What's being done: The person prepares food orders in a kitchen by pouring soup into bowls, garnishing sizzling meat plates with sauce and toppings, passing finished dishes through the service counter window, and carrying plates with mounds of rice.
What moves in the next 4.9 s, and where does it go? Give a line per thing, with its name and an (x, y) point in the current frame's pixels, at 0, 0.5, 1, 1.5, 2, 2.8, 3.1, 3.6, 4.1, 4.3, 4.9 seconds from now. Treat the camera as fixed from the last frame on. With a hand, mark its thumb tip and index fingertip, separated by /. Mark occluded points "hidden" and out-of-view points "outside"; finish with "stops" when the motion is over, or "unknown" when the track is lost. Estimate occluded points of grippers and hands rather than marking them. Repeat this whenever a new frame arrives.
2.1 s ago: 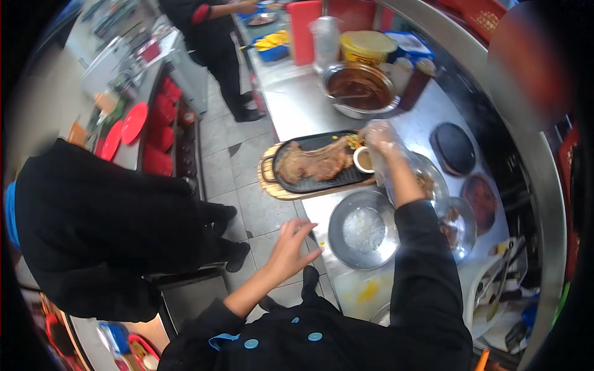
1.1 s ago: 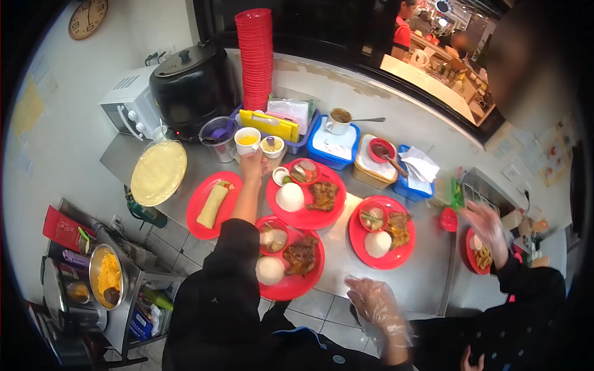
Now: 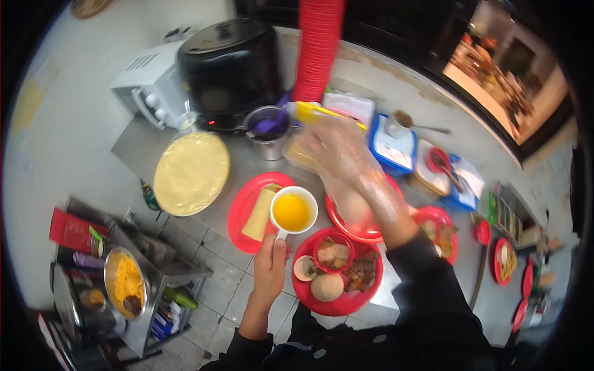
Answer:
white mug of yellow sauce: (293, 211) outside hidden hidden hidden hidden hidden hidden hidden hidden hidden
left hand: (282, 238)/(290, 244) (452, 358)/(452, 356) outside outside outside outside outside outside unknown
right hand: (306, 145)/(310, 137) (462, 364)/(464, 362) outside unknown

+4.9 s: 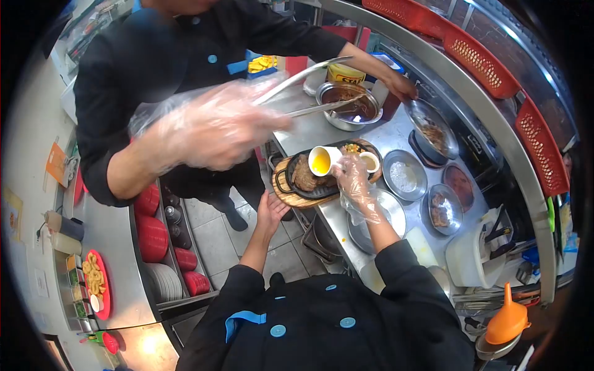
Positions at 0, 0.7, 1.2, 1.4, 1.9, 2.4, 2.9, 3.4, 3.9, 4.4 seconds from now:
white mug of yellow sauce: (323, 160) (367, 179) (435, 240) (433, 241) (438, 242) (431, 248) (374, 230) (335, 210) (289, 219) (305, 194)
metal spoon: hidden hidden hidden hidden hidden hidden (394, 232) (355, 213) (355, 165) (363, 162)
left hand: (267, 189)/(282, 190) (328, 222)/(330, 213) (420, 250)/(421, 250) (420, 250)/(420, 251) (427, 246)/(422, 254) (414, 251)/(408, 260) (355, 240)/(348, 244) (319, 225)/(315, 230) (278, 234)/(278, 245) (292, 209)/(292, 218)
right hand: (335, 166)/(341, 162) (378, 194)/(375, 198) (426, 250)/(423, 254) (435, 260)/(433, 259) unknown

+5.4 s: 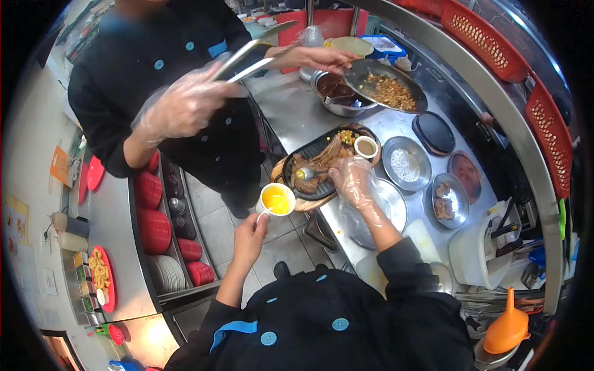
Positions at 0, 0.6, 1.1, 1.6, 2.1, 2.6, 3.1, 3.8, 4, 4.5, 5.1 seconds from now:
sizzling steak platter on wooden base: (325, 165) (325, 165) (325, 165) (325, 165) (325, 165) (325, 165) (325, 165) (325, 165) (325, 165) (325, 165) (312, 175)
white mug of yellow sauce: (277, 200) (293, 204) (313, 211) (381, 232) (433, 237) (422, 259) outside outside stops
left hand: (265, 213)/(265, 221) (279, 217)/(279, 224) (298, 222)/(297, 230) (360, 233)/(355, 242) (419, 240)/(414, 246) (398, 271)/(394, 275) outside outside outside (204, 334)/(200, 326) (261, 183)/(266, 179)
right hand: (337, 167)/(340, 165) (364, 152)/(368, 140) (365, 162)/(361, 151) (431, 249)/(432, 247) unknown

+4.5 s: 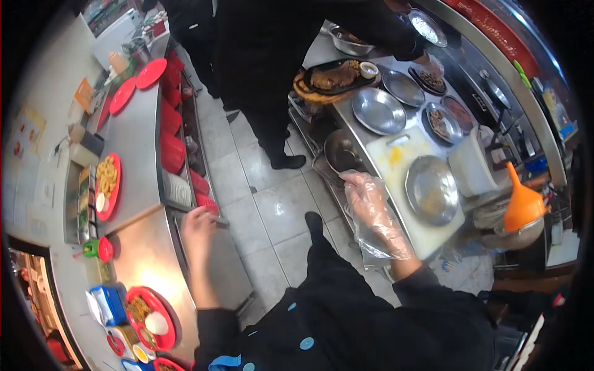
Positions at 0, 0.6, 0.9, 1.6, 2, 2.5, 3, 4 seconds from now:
sizzling steak platter on wooden base: (336, 79) (335, 77) (329, 85) (271, 158) (118, 202) (64, 230) (69, 231) (59, 244)
left hand: (200, 220)/(199, 212) (288, 80)/(293, 81) (285, 88)/(294, 88) (245, 210)/(247, 185) (134, 268)/(129, 238) (75, 263)/(72, 255) (72, 258)/(71, 251) (68, 266)/(66, 262)
right hand: (346, 188)/(344, 174) (321, 93)/(321, 92) (320, 108)/(322, 104) (294, 202)/(292, 176) (143, 218)/(136, 196) (77, 169)/(75, 170) (95, 176)/(94, 177) (44, 234)/(44, 236)

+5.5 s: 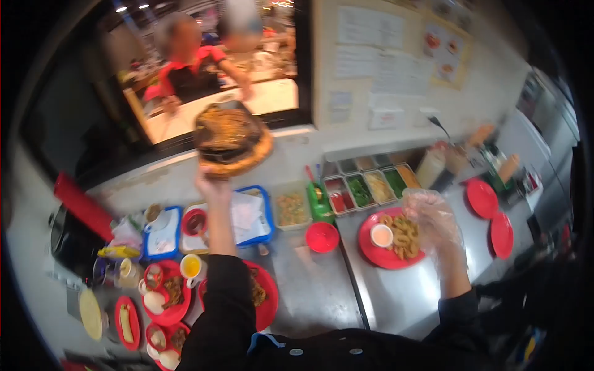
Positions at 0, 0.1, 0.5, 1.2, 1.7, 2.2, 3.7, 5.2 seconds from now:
sizzling steak platter on wooden base: (231, 139) (228, 131) (226, 123) (224, 122) (224, 122) hidden hidden hidden
small red bowl: (322, 237) (322, 237) (322, 237) (321, 238) (326, 270) outside hidden hidden
left hand: (209, 164)/(207, 147) (206, 151)/(205, 133) (211, 138)/(215, 136) (312, 248)/(303, 239) (312, 273)/(313, 267) outside unknown
right hand: (416, 199)/(413, 197) (435, 206)/(432, 203) (415, 170)/(415, 167) (420, 176)/(420, 171) (429, 321)/(430, 316) outside unknown

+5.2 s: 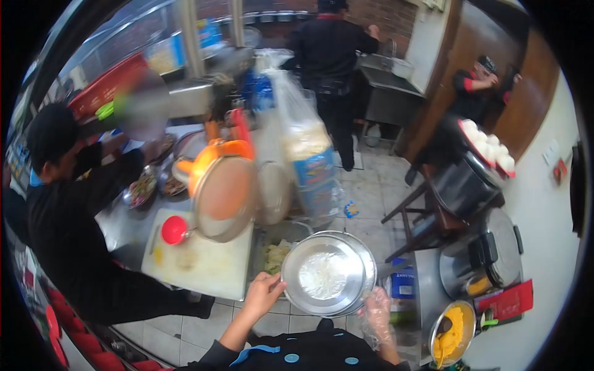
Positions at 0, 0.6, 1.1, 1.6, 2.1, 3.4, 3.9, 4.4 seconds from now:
round metal plate with crumbs: (336, 272) (424, 188) (418, 122) (408, 86) (389, 77) hidden hidden hidden
round shiny metal plate: (323, 275) (421, 190) (417, 123) (407, 86) (389, 77) hidden hidden hidden
left hand: (284, 282)/(280, 272) (381, 211)/(375, 207) (399, 143)/(396, 141) (382, 119)/(376, 120) (377, 120)/(370, 123) (374, 279)/(369, 286) (369, 348)/(358, 356) (373, 362)/outside
right hand: (366, 294)/(366, 292) (432, 219)/(431, 221) (423, 144)/(424, 145) (411, 96)/(411, 98) (390, 82)/(389, 84) (330, 218)/(326, 221) (323, 286)/(319, 286) (291, 319)/(289, 319)

